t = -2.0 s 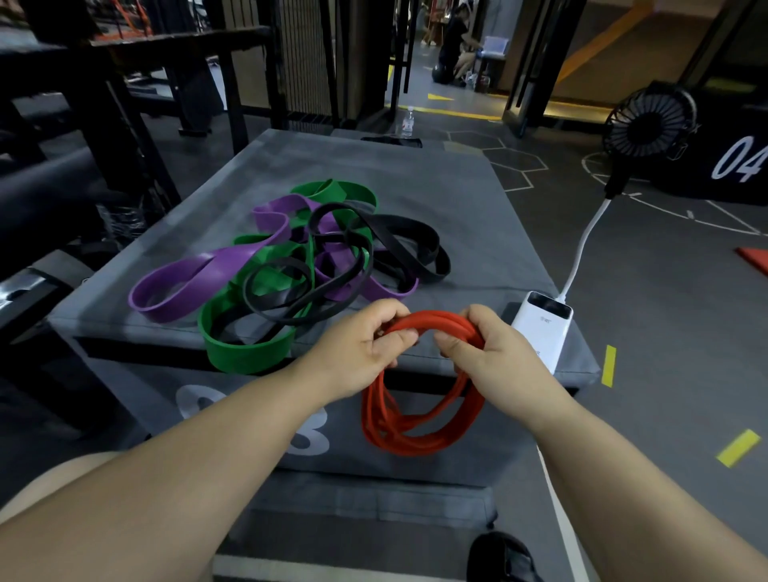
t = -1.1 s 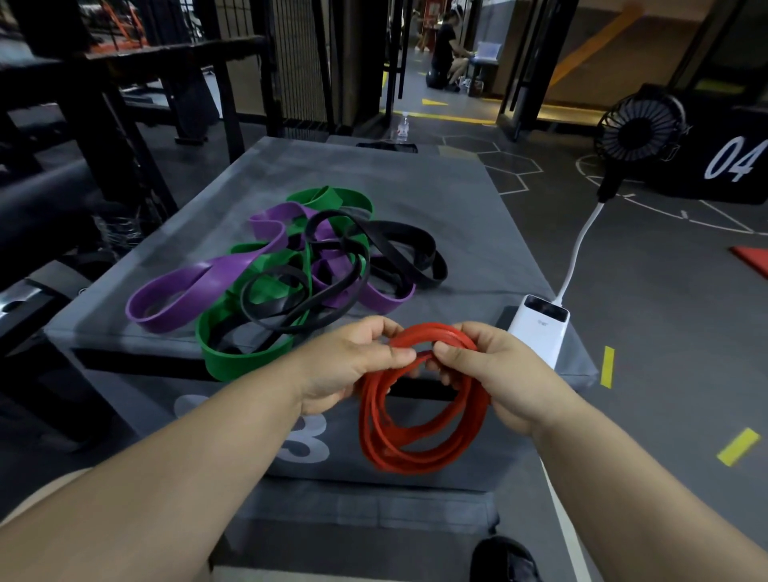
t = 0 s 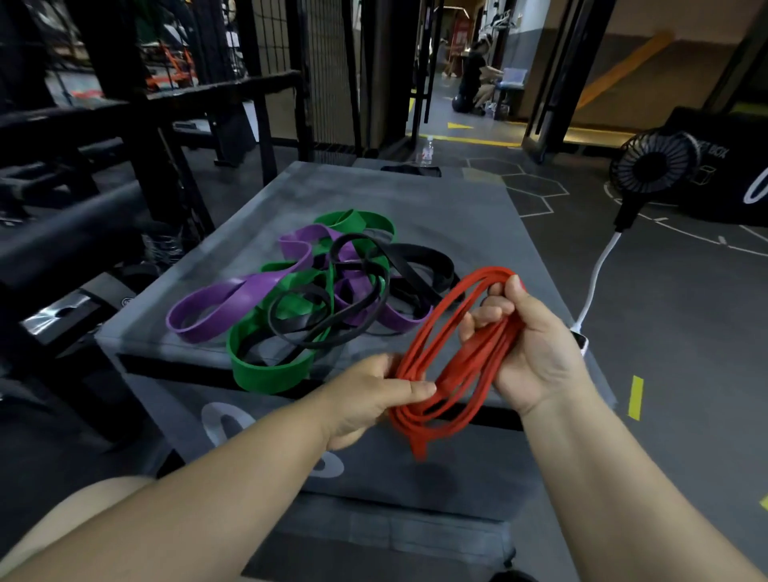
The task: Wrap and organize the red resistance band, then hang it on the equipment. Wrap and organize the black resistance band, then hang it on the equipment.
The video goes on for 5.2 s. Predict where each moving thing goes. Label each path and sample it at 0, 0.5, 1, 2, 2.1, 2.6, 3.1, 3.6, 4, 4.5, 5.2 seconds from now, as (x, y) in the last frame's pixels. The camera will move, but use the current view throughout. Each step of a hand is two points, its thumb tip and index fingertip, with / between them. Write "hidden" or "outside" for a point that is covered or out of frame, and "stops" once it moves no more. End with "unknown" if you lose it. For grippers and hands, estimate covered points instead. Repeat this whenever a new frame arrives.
red resistance band: (454, 358) (441, 354) (443, 344) (349, 393) (339, 396) (11, 415) hidden hidden hidden hidden hidden
left hand: (432, 388)/(433, 380) (422, 386)/(429, 393) (430, 378)/(421, 352) (304, 291)/(341, 311) (303, 294)/(342, 317) (74, 257)/(100, 260) unknown
right hand: (512, 273)/(499, 286) (482, 263)/(475, 282) (472, 278)/(465, 299) (351, 307)/(354, 334) (345, 304)/(344, 328) (81, 241)/(123, 269) unknown

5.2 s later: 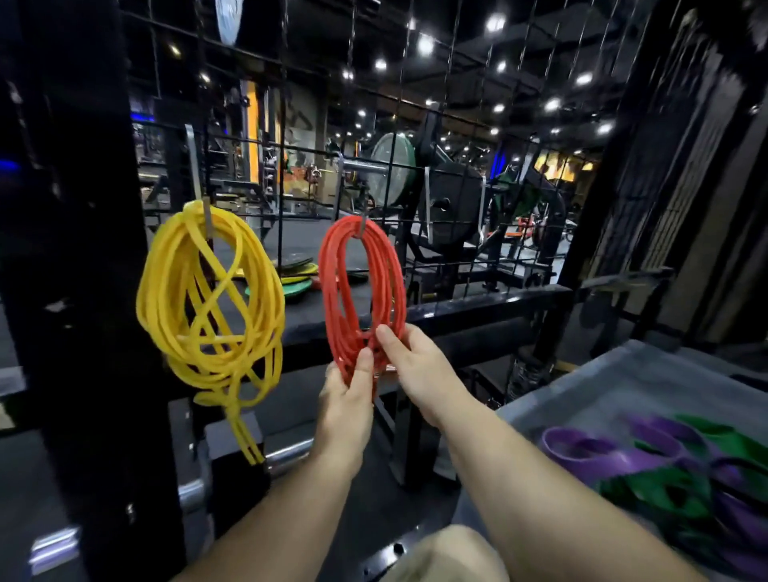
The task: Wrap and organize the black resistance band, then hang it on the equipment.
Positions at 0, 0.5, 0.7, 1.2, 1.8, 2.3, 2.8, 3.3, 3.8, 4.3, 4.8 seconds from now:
black resistance band: (738, 498) (738, 498) (738, 498) outside outside outside outside outside outside outside outside
left hand: (370, 340)/(373, 343) (484, 373)/(491, 402) (602, 421)/(603, 439) (720, 510)/(693, 470) outside outside outside outside outside outside outside
right hand: (373, 324)/(368, 331) (519, 384)/(500, 402) (617, 435)/(596, 451) outside outside outside outside outside outside outside outside

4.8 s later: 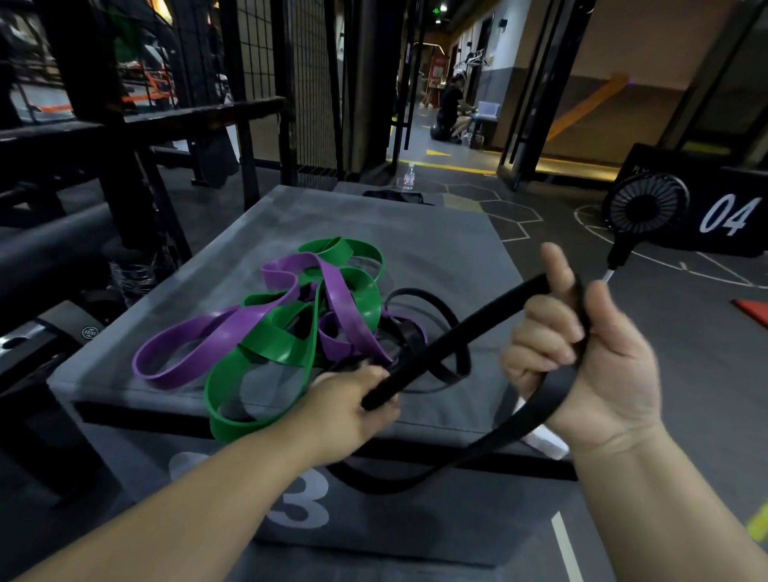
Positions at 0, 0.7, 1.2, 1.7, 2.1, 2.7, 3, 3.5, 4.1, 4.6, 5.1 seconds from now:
black resistance band: (456, 378) (446, 402) (435, 407) (459, 404) (525, 450) (557, 494) (476, 487) (434, 500) (430, 447) (440, 462) (433, 451)
left hand: (404, 403)/(393, 404) (428, 389)/(433, 379) (393, 343)/(400, 331) (406, 334)/(404, 317) (404, 343)/(401, 338) (452, 447)/(472, 463) (407, 384)/(455, 427) (430, 414)/(412, 377) (428, 465)/(427, 463) (429, 427)/(431, 430) (399, 418)/(379, 404)
right hand: (549, 284)/(504, 261) (431, 351)/(443, 296) (421, 352)/(458, 363) (471, 354)/(485, 362) (576, 430)/(571, 437) (599, 487)/(576, 465) (482, 450)/(486, 427) (433, 355)/(404, 394) (486, 325)/(452, 307) (446, 364)/(467, 282) (450, 338)/(439, 322)

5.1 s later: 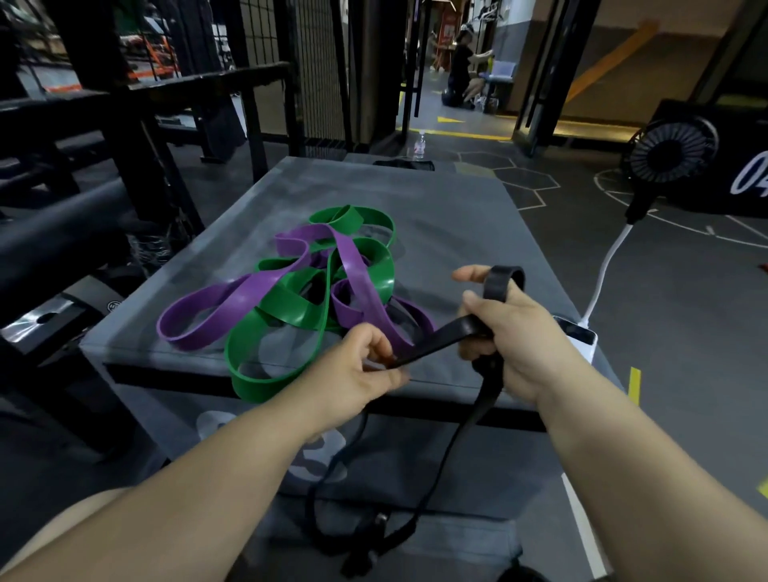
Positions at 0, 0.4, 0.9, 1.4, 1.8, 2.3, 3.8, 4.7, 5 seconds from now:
black resistance band: (444, 402) (418, 434) (424, 439) (438, 418) (412, 441) (401, 444) (463, 379) (427, 366) (435, 364)
left hand: (411, 372)/(391, 359) (399, 338)/(409, 344) (433, 354)/(417, 328) (405, 319)/(413, 351) (423, 328)/(419, 334) (406, 316)/(398, 338) (439, 389)/(425, 367) (418, 373)/(431, 363) (423, 393)/(420, 349)
right hand: (460, 294)/(449, 278) (457, 340)/(445, 336) (449, 301)/(399, 402) (437, 311)/(430, 357) (430, 323)/(418, 384) (425, 337)/(423, 407) (514, 250)/(495, 226) (401, 331)/(391, 323) (398, 332)/(393, 332)

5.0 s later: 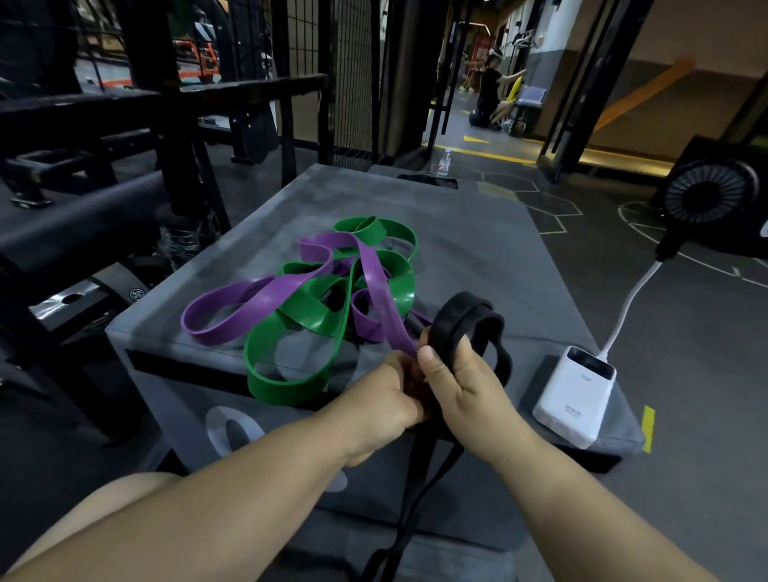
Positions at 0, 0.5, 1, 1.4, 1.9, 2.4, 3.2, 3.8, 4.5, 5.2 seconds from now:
black resistance band: (454, 384) (470, 387) (456, 391) (466, 389) (442, 410) (417, 443) (429, 434) (434, 416) (458, 412) (458, 414)
left hand: (439, 412)/(438, 367) (466, 431)/(448, 383) (437, 358)/(438, 353) (443, 404)/(437, 365) (421, 325)/(440, 332) (417, 337)/(420, 350) (440, 370)/(442, 348) (439, 401)/(439, 358) (431, 389)/(435, 341) (451, 384)/(447, 355)
right hand: (421, 348)/(415, 348) (455, 319)/(457, 341) (448, 330)/(446, 348) (490, 299)/(483, 327) (433, 376)/(429, 350) (422, 407)/(397, 410) (470, 372)/(461, 410) (479, 374)/(492, 384) (505, 384)/(472, 377) (505, 356)/(489, 369)

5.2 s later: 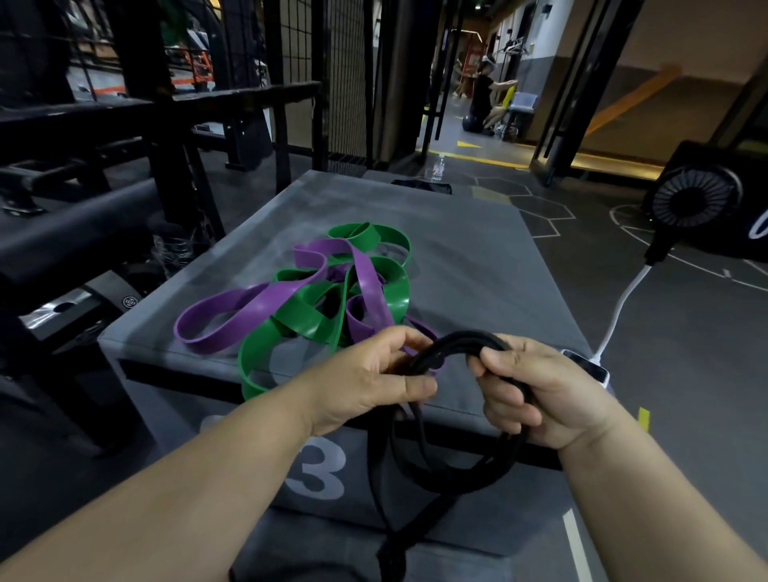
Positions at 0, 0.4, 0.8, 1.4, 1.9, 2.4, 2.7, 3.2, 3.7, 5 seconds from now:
black resistance band: (451, 420) (458, 408) (445, 398) (498, 368) (507, 365) (496, 377) (498, 376) (480, 374) (464, 384) (437, 404)
left hand: (444, 390)/(440, 361) (426, 327)/(434, 322) (421, 319)/(429, 329) (449, 449)/(433, 395) (441, 395)/(448, 394) (442, 426)/(451, 386) (451, 386)/(458, 357) (440, 406)/(427, 383) (428, 416)/(441, 380) (422, 336)/(423, 359)
right hand: (496, 362)/(481, 374) (482, 332)/(438, 343) (460, 342)/(425, 320) (560, 275)/(540, 271) (584, 274)/(587, 266) (541, 280)/(549, 283) (517, 290)/(525, 279) (462, 309)/(493, 262) (456, 326)/(501, 266) (413, 382)/(427, 336)

